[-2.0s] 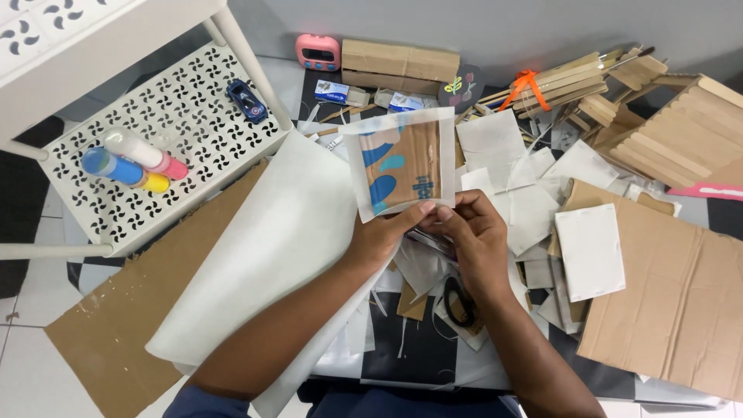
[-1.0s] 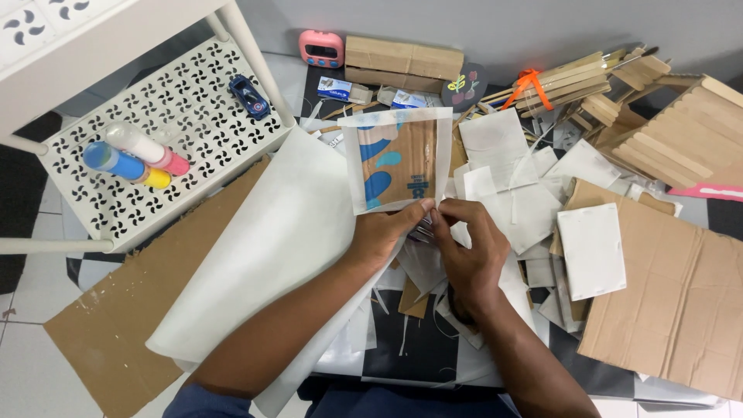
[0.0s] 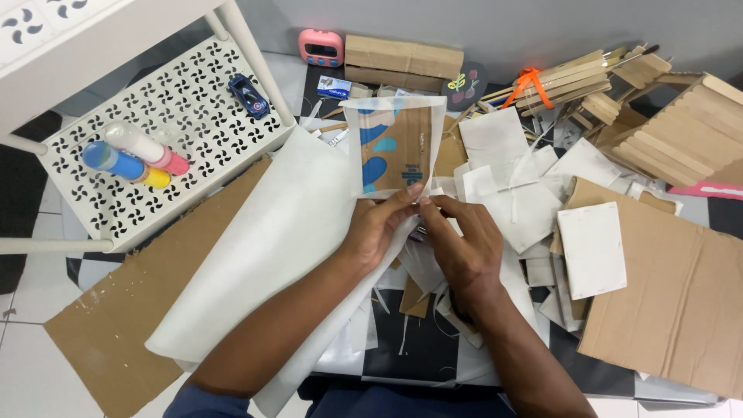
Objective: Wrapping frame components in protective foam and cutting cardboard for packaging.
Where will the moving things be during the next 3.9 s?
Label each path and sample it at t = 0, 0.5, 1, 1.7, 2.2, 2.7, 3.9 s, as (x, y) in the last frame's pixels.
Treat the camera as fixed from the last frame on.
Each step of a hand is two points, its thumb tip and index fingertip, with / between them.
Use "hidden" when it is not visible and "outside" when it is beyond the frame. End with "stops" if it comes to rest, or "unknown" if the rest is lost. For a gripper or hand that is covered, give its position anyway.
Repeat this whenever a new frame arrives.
blue-printed cardboard panel wrapped in white sheet: (394, 149) (396, 153) (397, 159) (397, 154) (419, 163) (413, 162) (417, 150)
small purple stapler: (420, 232) (420, 232) (420, 232) (420, 232) (420, 232) (420, 232) (449, 212)
left hand: (422, 179)/(420, 169) (428, 189)/(428, 180) (425, 197)/(431, 194) (426, 185)/(433, 184) (446, 208)/(437, 209) (437, 197)/(429, 200) (424, 196)/(419, 188)
right hand: (428, 204)/(417, 202) (438, 198)/(430, 201) (432, 201)/(436, 197) (428, 207)/(435, 201) (462, 197)/(457, 200) (446, 203)/(439, 212) (433, 225)/(449, 194)

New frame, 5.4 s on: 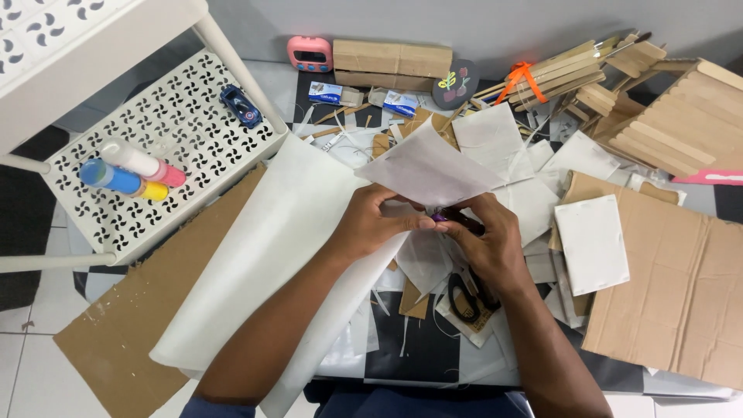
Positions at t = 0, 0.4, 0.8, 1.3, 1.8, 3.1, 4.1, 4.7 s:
blue-printed cardboard panel wrapped in white sheet: (428, 170) (437, 161) (407, 141) (423, 182) (417, 169) (399, 170) (396, 182) (398, 188)
small purple stapler: (447, 217) (446, 212) (489, 203) (511, 227) (452, 247) (453, 248) (474, 231) (479, 220)
left hand: (438, 222)/(423, 206) (434, 214)/(423, 197) (412, 189)/(412, 178) (425, 200)/(419, 186) (425, 207)/(417, 213) (434, 200)/(421, 188) (426, 204)/(421, 194) (434, 210)/(426, 191)
right hand: (436, 221)/(448, 205) (435, 217)/(446, 207) (460, 208)/(472, 189) (471, 207)/(489, 207) (445, 222)/(442, 220) (426, 219)/(431, 218) (447, 208)/(453, 208) (446, 209)/(449, 210)

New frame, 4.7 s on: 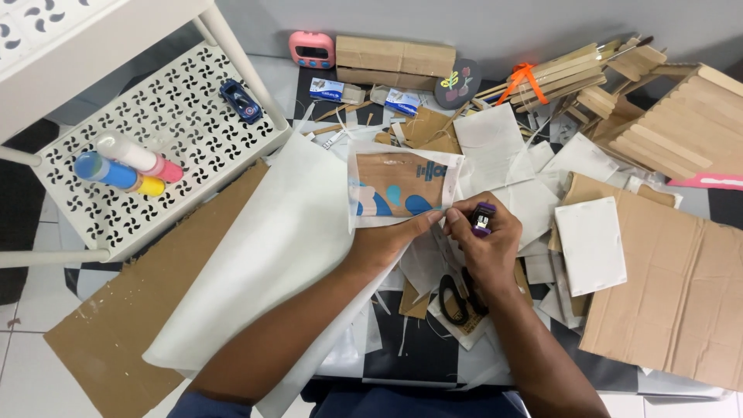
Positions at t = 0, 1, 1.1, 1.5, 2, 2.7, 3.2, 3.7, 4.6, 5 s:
blue-printed cardboard panel wrapped in white sheet: (402, 186) (410, 174) (413, 173) (395, 159) (393, 163) (394, 162) (393, 164) (393, 163) (391, 156) (415, 196)
small purple stapler: (482, 219) (459, 243) (459, 240) (457, 235) (447, 210) (444, 213) (443, 212) (443, 211) (452, 192) (517, 222)
left hand: (438, 209)/(430, 189) (351, 170)/(441, 202) (408, 184)/(438, 205) (429, 202)/(422, 190) (433, 209)/(425, 189) (431, 206)/(424, 188) (433, 206)/(427, 192) (435, 208)/(426, 186) (428, 195)/(425, 187) (432, 208)/(429, 194)
right hand: (448, 208)/(451, 209) (458, 206)/(456, 212) (458, 207)/(456, 215) (435, 210)/(445, 199) (440, 216)/(447, 184) (432, 223)/(449, 198) (432, 221)/(446, 199) (433, 222)/(444, 202) (451, 202)/(450, 187) (470, 203)/(484, 189)

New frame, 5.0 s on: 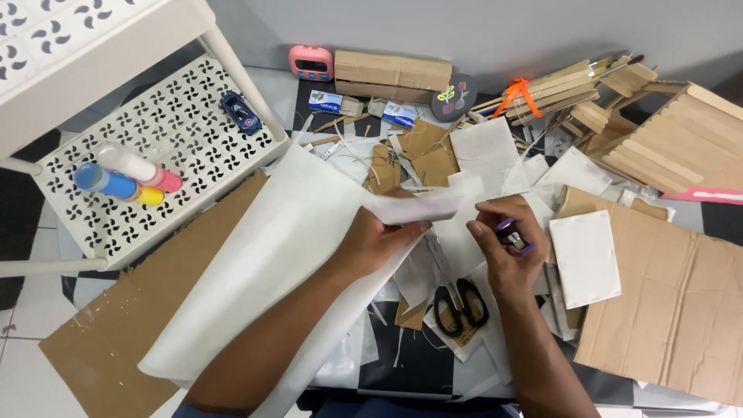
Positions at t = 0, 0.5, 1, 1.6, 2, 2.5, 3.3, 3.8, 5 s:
blue-printed cardboard panel wrapped in white sheet: (412, 209) (435, 209) (423, 196) (405, 195) (398, 190) (426, 177) (388, 182) (386, 177) (390, 176)
small purple stapler: (513, 237) (515, 216) (497, 221) (488, 227) (482, 229) (500, 214) (463, 232) (444, 248) (457, 239)
left hand: (429, 222)/(426, 207) (385, 194)/(408, 190) (415, 232)/(415, 185) (433, 224)/(426, 187) (440, 225)/(423, 193) (422, 241)/(431, 182) (424, 220)/(403, 186) (420, 209)/(408, 188) (420, 206)/(419, 188)
right hand: (467, 216)/(480, 203) (490, 204)/(481, 200) (462, 219)/(469, 214) (456, 216)/(462, 214) (456, 216)/(465, 212) (475, 201)/(470, 204) (437, 217)/(440, 217) (422, 218)/(430, 223) (433, 216)/(432, 216)

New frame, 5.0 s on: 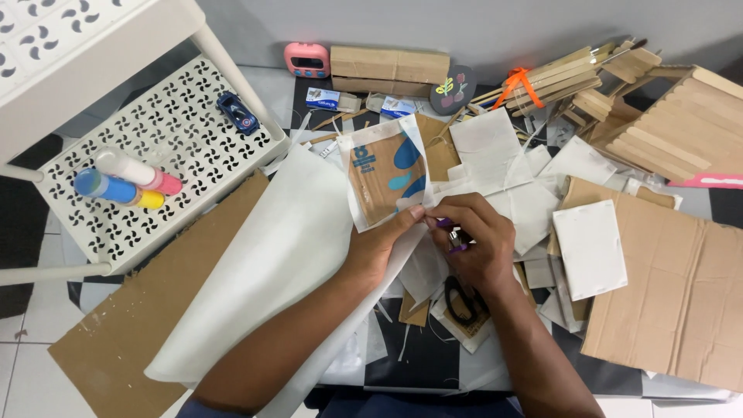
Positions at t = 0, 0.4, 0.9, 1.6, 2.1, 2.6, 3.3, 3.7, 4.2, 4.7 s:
blue-printed cardboard panel wrapped in white sheet: (385, 173) (378, 180) (425, 158) (400, 174) (415, 152) (417, 154) (422, 170) (432, 180) stops
small purple stapler: (455, 235) (458, 220) (463, 230) (432, 242) (463, 230) (437, 224) stops
left hand: (417, 203)/(415, 185) (413, 209)/(408, 179) (424, 207)/(403, 207) (422, 205)/(416, 212) (417, 205)/(413, 208) (420, 210)/(414, 208) (424, 214)/(419, 204) stops
right hand: (431, 212)/(430, 212) (422, 211)/(429, 208) (448, 202)/(453, 207) (430, 218)/(424, 219) (422, 225)/(455, 202) (423, 242)/(441, 209) (420, 233)/(443, 212) (416, 237)/(435, 197) (414, 239)/(432, 199) (415, 237)/(434, 204)

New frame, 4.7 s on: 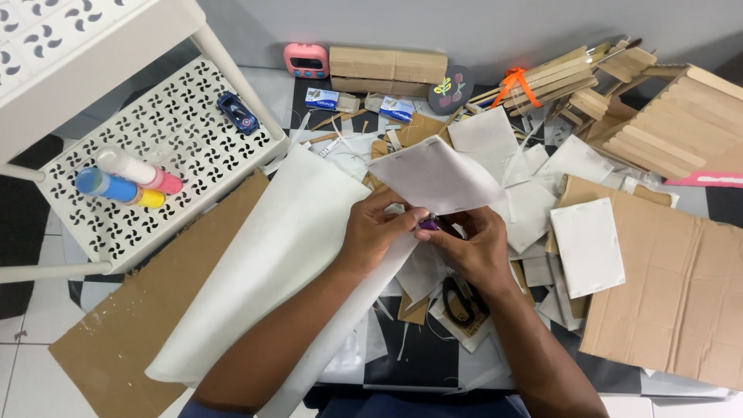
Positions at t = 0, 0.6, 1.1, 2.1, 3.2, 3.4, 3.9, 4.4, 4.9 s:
blue-printed cardboard panel wrapped in white sheet: (434, 176) (410, 157) (427, 167) (417, 177) (390, 178) (389, 178) (385, 177) (386, 181) (388, 184)
small purple stapler: (433, 224) (432, 215) (511, 216) (439, 255) (451, 239) (457, 233) (454, 239) (451, 244) (469, 236)
left hand: (423, 214)/(421, 203) (402, 193)/(403, 189) (415, 200)/(414, 198) (434, 207)/(420, 216) (424, 210)/(417, 187) (420, 210)/(412, 182) stops
right hand: (414, 235)/(434, 203) (417, 227)/(438, 195) (476, 202)/(481, 198) (430, 234)/(425, 225) (423, 215)/(428, 213) (426, 213)/(438, 208) (425, 213)/(432, 210) (425, 214)/(432, 214) (442, 220)/(447, 213)

